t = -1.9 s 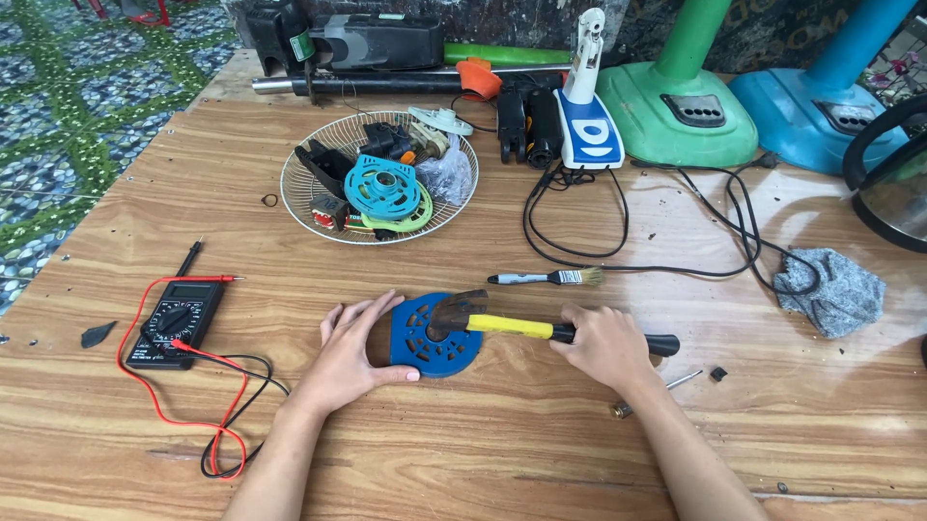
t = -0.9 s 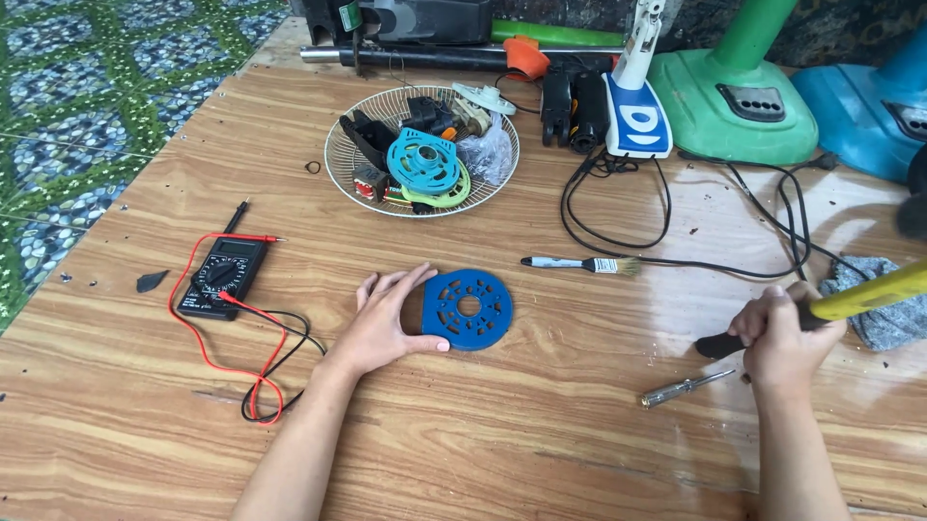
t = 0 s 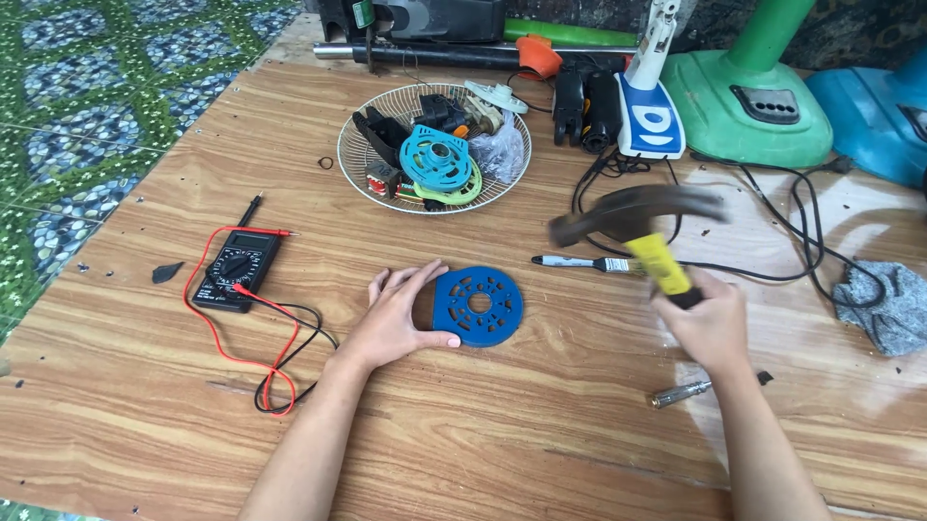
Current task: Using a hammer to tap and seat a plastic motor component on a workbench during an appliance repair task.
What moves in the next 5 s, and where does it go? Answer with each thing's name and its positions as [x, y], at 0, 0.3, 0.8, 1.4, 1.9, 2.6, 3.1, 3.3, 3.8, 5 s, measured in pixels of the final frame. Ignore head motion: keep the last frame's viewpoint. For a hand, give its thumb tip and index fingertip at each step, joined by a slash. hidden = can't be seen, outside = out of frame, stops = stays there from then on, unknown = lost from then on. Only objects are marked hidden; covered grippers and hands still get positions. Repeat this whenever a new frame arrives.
claw hammer with yellow and black handle: [665, 269] [575, 306] [575, 308] [694, 264] [863, 297] [732, 258] [578, 301] [574, 307] [575, 309] [853, 283]
right hand: [647, 297]/[660, 304] [593, 323]/[611, 316] [593, 327]/[611, 319] [673, 279]/[683, 299] [814, 282]/[820, 316] [691, 272]/[704, 304] [589, 328]/[606, 320] [589, 326]/[612, 320] [591, 327]/[617, 322] [793, 273]/[821, 293]

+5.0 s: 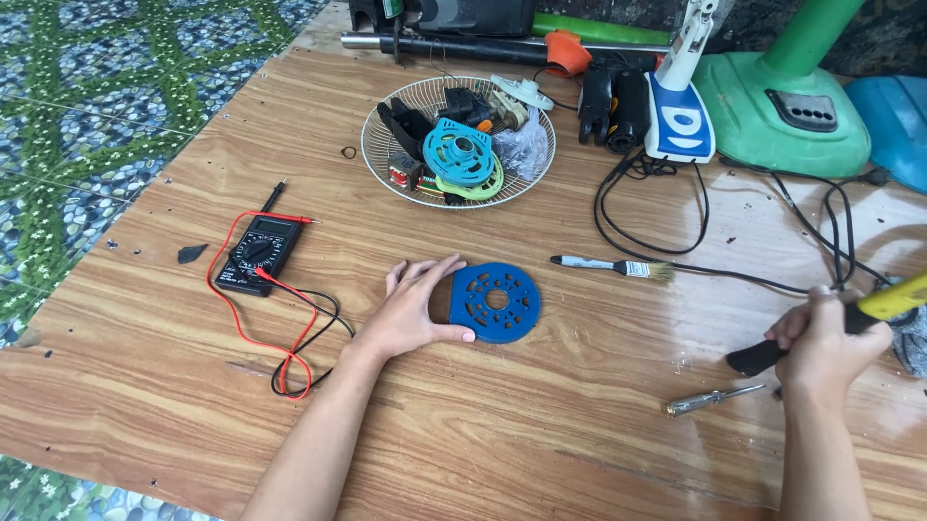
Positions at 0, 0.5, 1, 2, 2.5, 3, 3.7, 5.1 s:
claw hammer with yellow and black handle: [888, 302] [744, 278] [598, 315] [632, 295] [875, 303] [852, 292] [601, 290] [580, 331]
right hand: [823, 289]/[853, 310] [708, 284]/[720, 318] [611, 331]/[638, 331] [627, 321]/[655, 316] [804, 292]/[839, 313] [779, 288]/[791, 310] [614, 316]/[634, 307] [609, 349]/[626, 335]

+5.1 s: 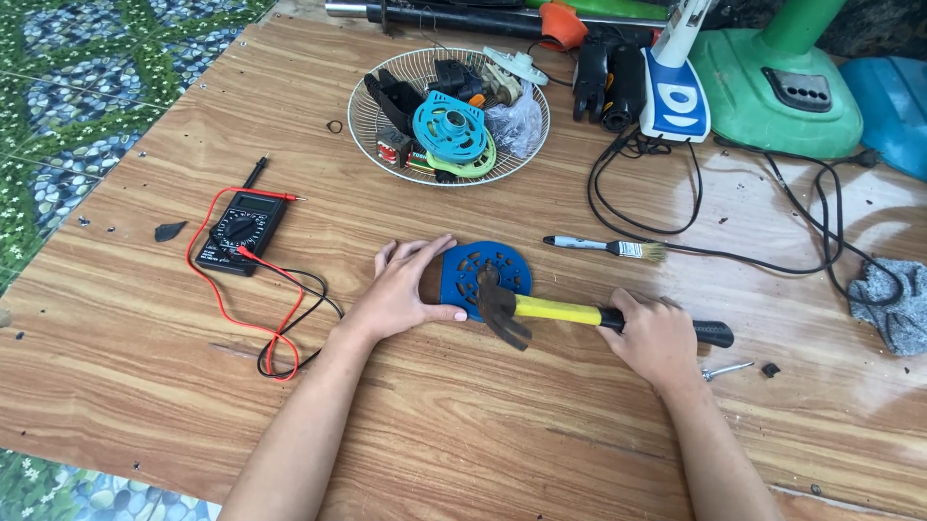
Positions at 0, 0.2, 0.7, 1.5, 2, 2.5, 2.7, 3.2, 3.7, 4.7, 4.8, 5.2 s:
right hand: [604, 331]/[621, 317] [601, 328]/[620, 318] [600, 325]/[618, 316] [601, 324]/[619, 317] [602, 324]/[620, 317] [603, 325]/[619, 316] [603, 326]/[619, 316] [605, 326]/[617, 315] [604, 325]/[618, 315] [606, 325]/[618, 314] [605, 326]/[618, 315] [586, 323]/[614, 313]

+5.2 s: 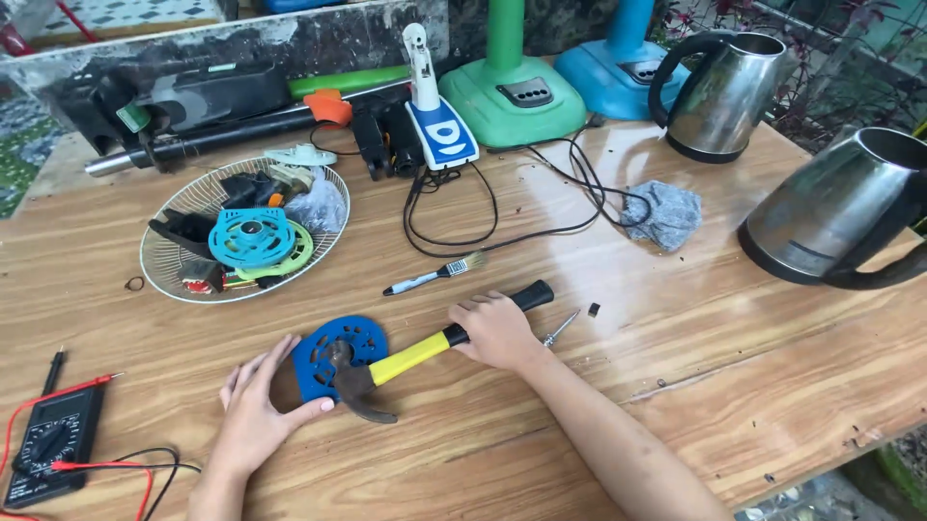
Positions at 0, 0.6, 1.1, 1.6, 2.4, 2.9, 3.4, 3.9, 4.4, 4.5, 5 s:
claw hammer with yellow and black handle: [424, 350] [432, 341] [465, 276] [613, 224] [538, 232] [441, 318] [442, 320] [502, 251] [620, 242] [624, 241] [590, 221]
right hand: [448, 347]/[465, 327] [455, 345]/[459, 315] [471, 301]/[491, 303] [580, 230]/[588, 252] [514, 253]/[530, 278] [460, 326]/[468, 305] [460, 329]/[467, 308] [492, 272]/[500, 281] [605, 222]/[613, 243] [611, 222]/[616, 241] [555, 228]/[567, 249]

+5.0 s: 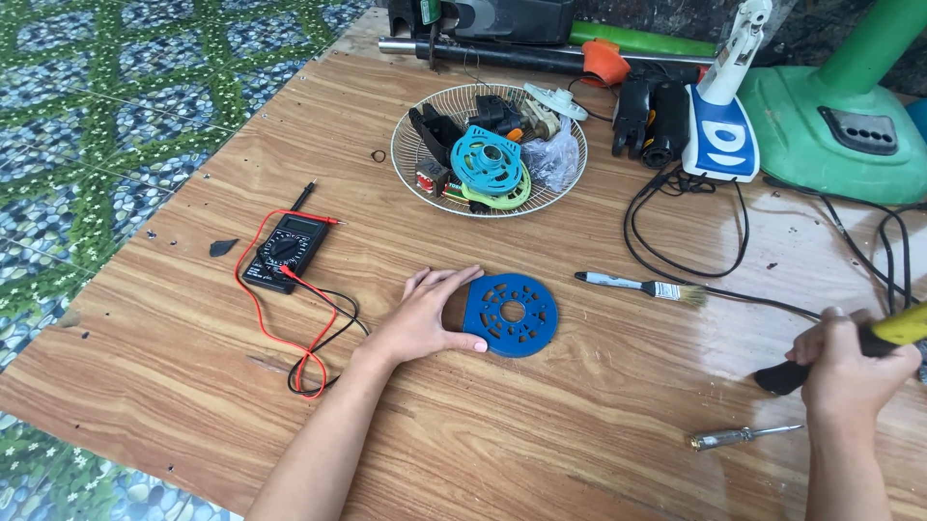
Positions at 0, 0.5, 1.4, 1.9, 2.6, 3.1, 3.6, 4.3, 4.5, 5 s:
claw hammer with yellow and black handle: [901, 327] [675, 299] [615, 325] [810, 300] [919, 351] [764, 307] [614, 320] [615, 321] [637, 311] [870, 294]
right hand: [832, 307]/[838, 341] [673, 322]/[690, 301] [631, 341]/[651, 336] [760, 302]/[763, 337] [871, 323]/[875, 359] [727, 313]/[735, 342] [634, 339]/[652, 331] [632, 339]/[653, 333] [646, 331]/[666, 325] [798, 297]/[792, 323]

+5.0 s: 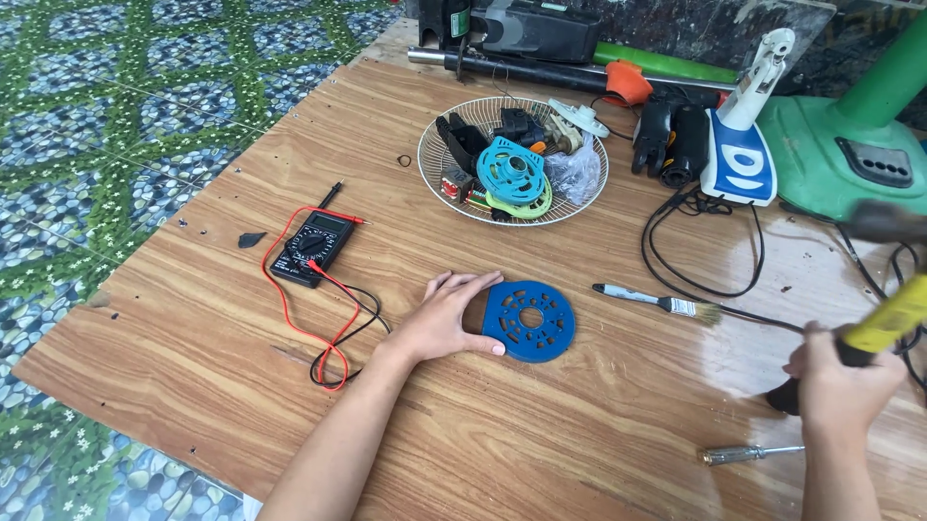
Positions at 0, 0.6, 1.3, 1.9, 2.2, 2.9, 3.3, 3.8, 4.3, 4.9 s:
claw hammer with yellow and black handle: [886, 323] [916, 385] [791, 316] [642, 333] [625, 338] [720, 314] [917, 357] [856, 376] [709, 316] [627, 337]
right hand: [814, 323]/[808, 347] [909, 352]/[900, 380] [757, 328]/[771, 363] [652, 353]/[679, 344] [642, 360]/[665, 346] [713, 338]/[730, 328] [850, 343]/[851, 361] [848, 333]/[836, 367] [700, 340]/[738, 322] [643, 357]/[666, 350]

